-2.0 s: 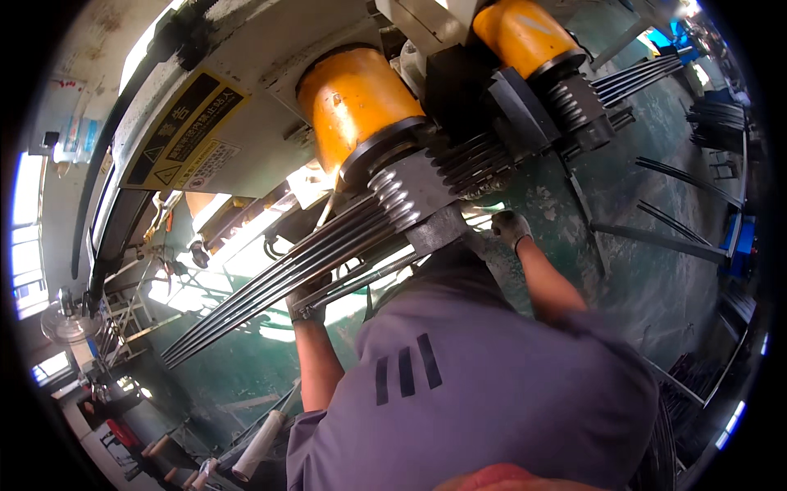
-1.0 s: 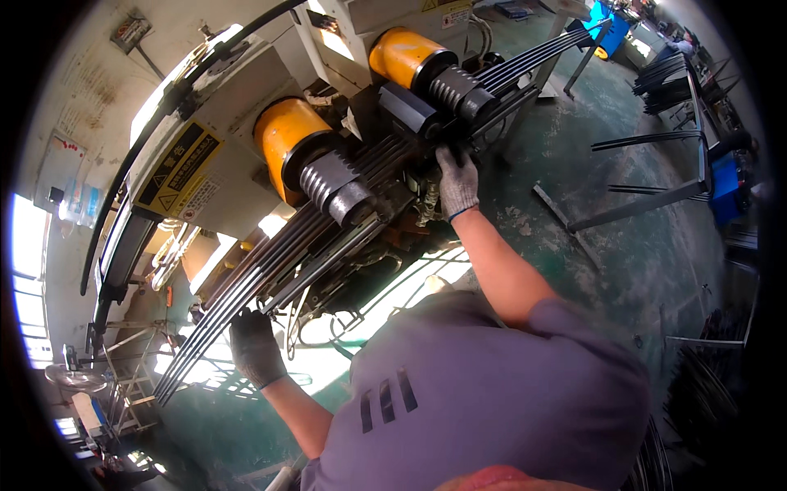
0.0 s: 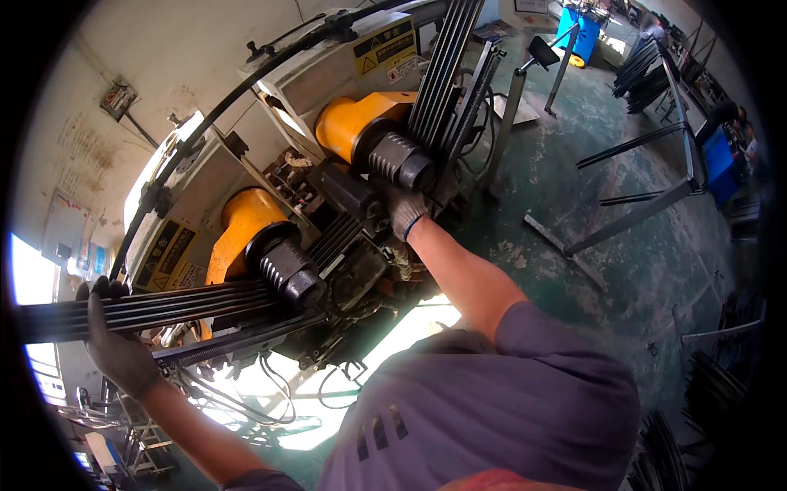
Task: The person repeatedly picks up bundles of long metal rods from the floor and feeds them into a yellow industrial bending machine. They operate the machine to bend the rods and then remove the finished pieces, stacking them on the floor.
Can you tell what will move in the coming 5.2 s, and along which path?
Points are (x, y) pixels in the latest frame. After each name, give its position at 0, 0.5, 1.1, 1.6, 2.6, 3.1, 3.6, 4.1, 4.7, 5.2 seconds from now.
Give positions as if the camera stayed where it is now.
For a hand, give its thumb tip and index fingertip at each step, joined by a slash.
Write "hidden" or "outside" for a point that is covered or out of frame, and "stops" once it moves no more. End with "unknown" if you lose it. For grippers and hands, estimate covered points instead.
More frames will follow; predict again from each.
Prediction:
bundle of dark metal rods: (336, 239) (332, 242) (331, 243) (330, 243) (330, 250) (330, 251) (334, 249) (360, 405) hidden hidden
left hand: (90, 305)/(92, 285) (131, 170)/(131, 165) (135, 169)/(132, 160) (114, 152)/(126, 148) (120, 219)/(127, 208) (137, 204)/(129, 197) (130, 244)/(122, 236) outside unknown
right hand: (374, 194)/(369, 178) (367, 188)/(367, 183) (368, 191)/(367, 185) (371, 181)/(368, 178) (376, 197)/(373, 194) (381, 200)/(376, 193) (384, 189)/(378, 191) (363, 277)/(357, 263) outside unknown

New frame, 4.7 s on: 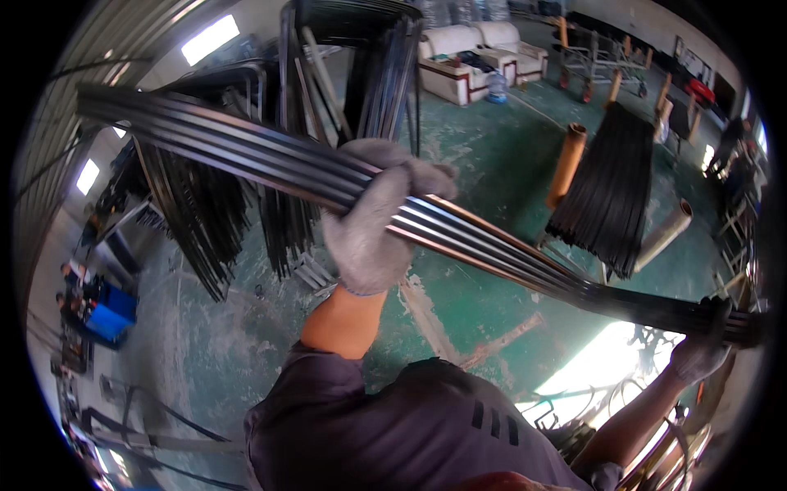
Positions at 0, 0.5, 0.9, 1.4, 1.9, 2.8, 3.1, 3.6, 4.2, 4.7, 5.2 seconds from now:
bundle of dark metal rods: (652, 311) (292, 59) (228, 70) hidden hidden hidden hidden hidden hidden hidden hidden
bundle of dark metal rods: hidden hidden hidden hidden hidden (599, 186) (608, 178) (605, 200) (597, 227) (628, 355) (605, 487)
left hand: (398, 178)/(397, 147) (150, 304)/(144, 294) (183, 252)/(184, 245) (302, 198)/(310, 197) (462, 204)/(466, 208) (545, 171)/(546, 176) (555, 176)/(555, 181) (582, 204)/(581, 211) (616, 219)/(614, 220) (677, 306)/(679, 313) (693, 387)/(687, 395)
right hand: (718, 314)/(723, 302) outside (163, 43)/(169, 37) (234, 90)/(234, 84) (550, 207)/(565, 209) (571, 233)/(574, 241) (585, 222)/(582, 225) (564, 279)/(563, 294) (486, 381)/(486, 383) (529, 455)/(530, 457) outside

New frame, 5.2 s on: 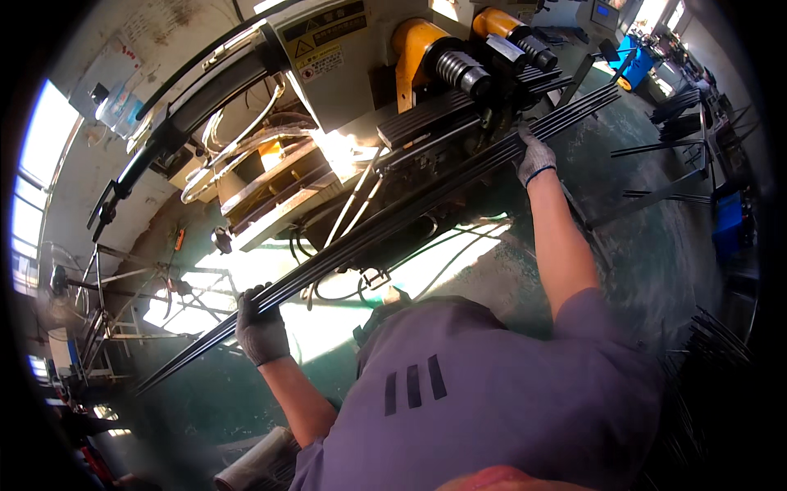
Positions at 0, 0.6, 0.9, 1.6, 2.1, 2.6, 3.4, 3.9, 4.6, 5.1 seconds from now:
bundle of dark metal rods: (406, 210) (426, 131) (432, 123) (438, 125) (437, 134) (351, 102) (282, 137) (291, 138) (369, 79) (484, 79)
left hand: (247, 298)/(256, 290) (317, 182)/(316, 181) (268, 200)/(277, 192) (277, 194)/(283, 185) (316, 169)/(330, 161) (199, 293)/(212, 273) (168, 291)/(179, 275) (165, 293)/(181, 276) (171, 297)/(183, 281) (350, 227)/(355, 223)
right hand: (522, 126)/(522, 129) (478, 96)/(474, 97) (479, 92)/(475, 93) (497, 118)/(495, 118) (488, 134)/(484, 138) (501, 194)/(498, 198) (486, 248)/(486, 249) (453, 238)/(461, 237) (459, 241)/(464, 245) (508, 209)/(510, 212)

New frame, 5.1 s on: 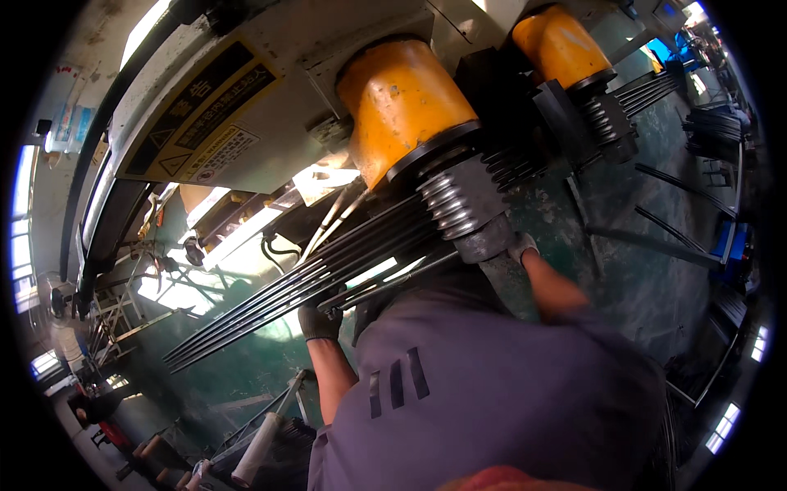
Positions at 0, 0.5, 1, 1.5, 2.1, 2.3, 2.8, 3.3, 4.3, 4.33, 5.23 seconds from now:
bundle of dark metal rods: (510, 163) (510, 163) (510, 163) (505, 161) (541, 173) (529, 169) (519, 163) (522, 166) (516, 162) (515, 162) (524, 174)
left hand: (316, 293)/(322, 282) (338, 279)/(333, 266) (306, 293)/(313, 292) (271, 315)/(262, 295) (69, 349)/(65, 280) unknown
right hand: (505, 241)/(508, 242) (498, 252)/(499, 253) (546, 189)/(543, 176) (571, 141)/(555, 125) (548, 115)/(545, 100) (537, 120)/(541, 95) (536, 122)/(542, 93) (540, 118)/(542, 103) (539, 109)/(538, 96) (542, 107)/(539, 96) (537, 123)/(528, 118)

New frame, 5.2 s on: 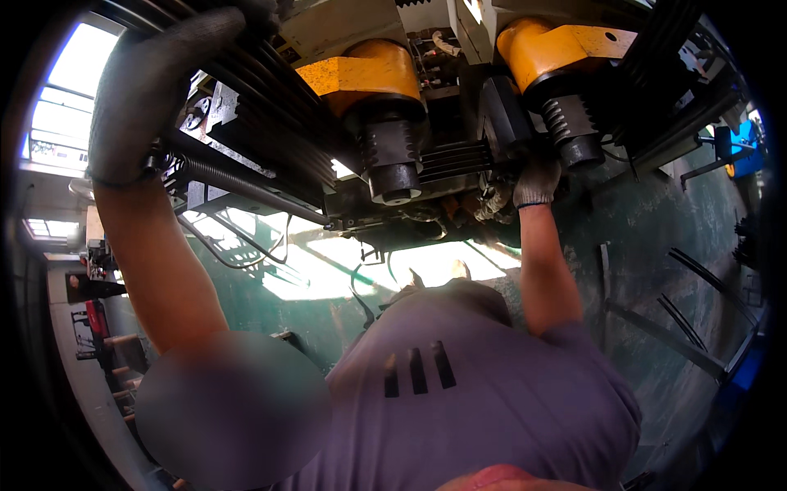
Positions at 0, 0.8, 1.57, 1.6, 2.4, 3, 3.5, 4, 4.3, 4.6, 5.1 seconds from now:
bundle of dark metal rods: (455, 160) (454, 182) (331, 456) (328, 466) hidden hidden hidden hidden hidden hidden hidden
left hand: (209, 26)/(220, 6) (158, 82)/(158, 47) outside outside unknown
right hand: (524, 143)/(517, 137) (531, 149)/(527, 143) (283, 293)/(275, 289) (265, 309)/(258, 303) unknown

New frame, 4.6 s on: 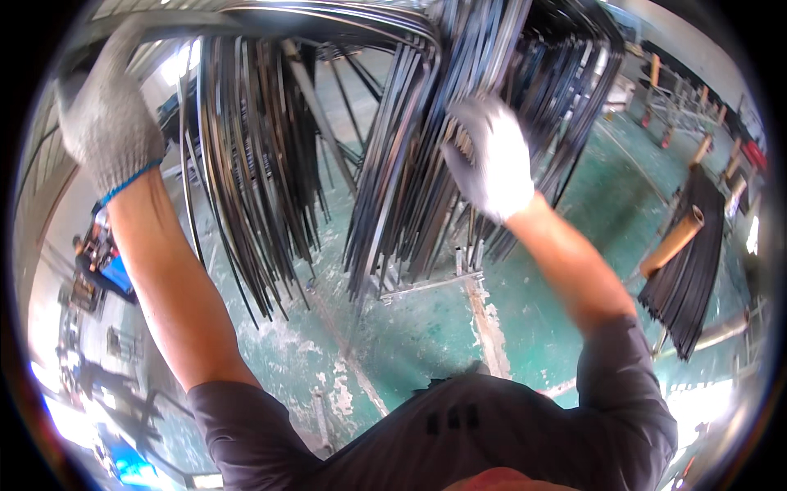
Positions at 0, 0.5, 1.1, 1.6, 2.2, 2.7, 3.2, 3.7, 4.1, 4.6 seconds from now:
bundle of dark metal rods: hidden hidden hidden hidden (676, 263) (676, 261) (682, 272) (699, 272) (684, 292) (690, 380)
left hand: (119, 44)/(118, 14) (442, 216)/(443, 192) (643, 299)/(645, 297) (650, 269)/(649, 269) (651, 255)/(650, 256) (669, 259)/(668, 260) (673, 272)/(671, 273) (679, 287)/(677, 290) (684, 296)/(683, 301) (729, 332)/(728, 335)
right hand: (456, 146)/(457, 107) (573, 365)/(584, 358) (631, 376)/(636, 378) (659, 326)/(668, 338) (651, 296)/(652, 309) (652, 299)/(650, 304) (663, 308)/(658, 313) (681, 321)/(672, 339) (619, 410)/(617, 416) outside

